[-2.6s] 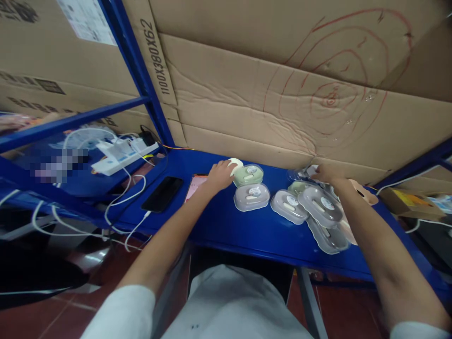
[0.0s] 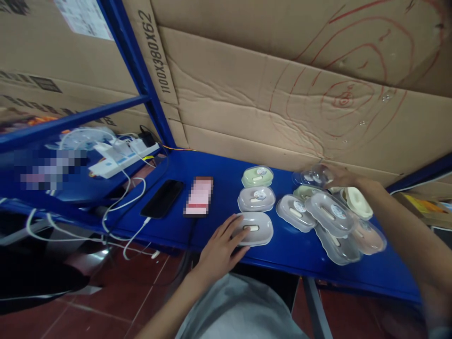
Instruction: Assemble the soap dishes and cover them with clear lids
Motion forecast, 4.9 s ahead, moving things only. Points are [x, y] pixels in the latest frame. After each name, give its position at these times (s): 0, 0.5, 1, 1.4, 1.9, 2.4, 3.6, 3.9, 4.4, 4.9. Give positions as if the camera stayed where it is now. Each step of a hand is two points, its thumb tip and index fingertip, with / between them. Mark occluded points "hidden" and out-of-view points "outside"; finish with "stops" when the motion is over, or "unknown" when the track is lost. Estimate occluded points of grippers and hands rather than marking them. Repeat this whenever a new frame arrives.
cream soap dish base: [253, 230] [254, 238] [249, 238] [248, 237] [235, 197] [227, 171] stops
grey slotted soap tray: [254, 228] [254, 237] [252, 236] [251, 235] [234, 201] [227, 169] stops
clear lid with sticker: [276, 216] [254, 235] [252, 234] [251, 234] [234, 198] [227, 167] stops
cream soap dish base: [358, 202] [358, 202] [358, 202] [358, 202] [358, 202] hidden [360, 178] [274, 238] [265, 233] [263, 233]
grey slotted soap tray: hidden hidden hidden hidden hidden hidden [356, 201] [356, 201] [356, 201] [344, 189]
left hand: [245, 245]/[251, 229] [245, 254]/[242, 215] [245, 253]/[245, 217] [246, 253]/[244, 218] [229, 216]/[220, 187] [223, 179]/[218, 159] [259, 224]/[268, 212] [268, 257]/[279, 239] [252, 247]/[256, 245] [250, 245]/[254, 244]

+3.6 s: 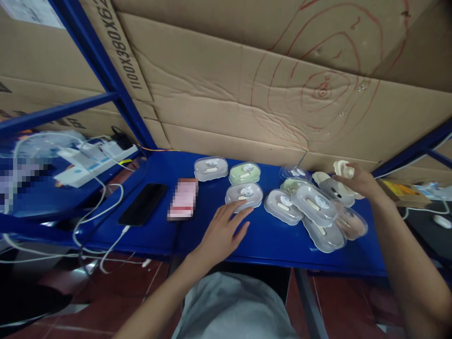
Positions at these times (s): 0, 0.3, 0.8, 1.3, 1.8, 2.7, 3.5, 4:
cream soap dish base: [343, 169] [262, 236] [254, 231] [252, 232] [237, 237] [245, 229] [245, 231] [247, 234]
grey slotted soap tray: [340, 192] [340, 192] [340, 192] [329, 182] [256, 224] [245, 228] [245, 230] [246, 233]
clear lid with sticker: [295, 174] [295, 174] [295, 174] [295, 174] [295, 174] [295, 174] [311, 164] [246, 230]
left hand: [246, 223]/[254, 211] [255, 257]/[264, 237] [240, 247]/[245, 244] [238, 245]/[242, 244] [233, 252]/[235, 229] [232, 247]/[235, 242] [229, 245]/[233, 241] [231, 247]/[233, 222]
right hand: [334, 174]/[346, 165] [270, 256]/[255, 237] [356, 193]/[350, 188] [334, 184]/[331, 186] [263, 246]/[253, 234] [321, 170]/[315, 166] [324, 169]/[323, 157] [263, 248]/[257, 225]

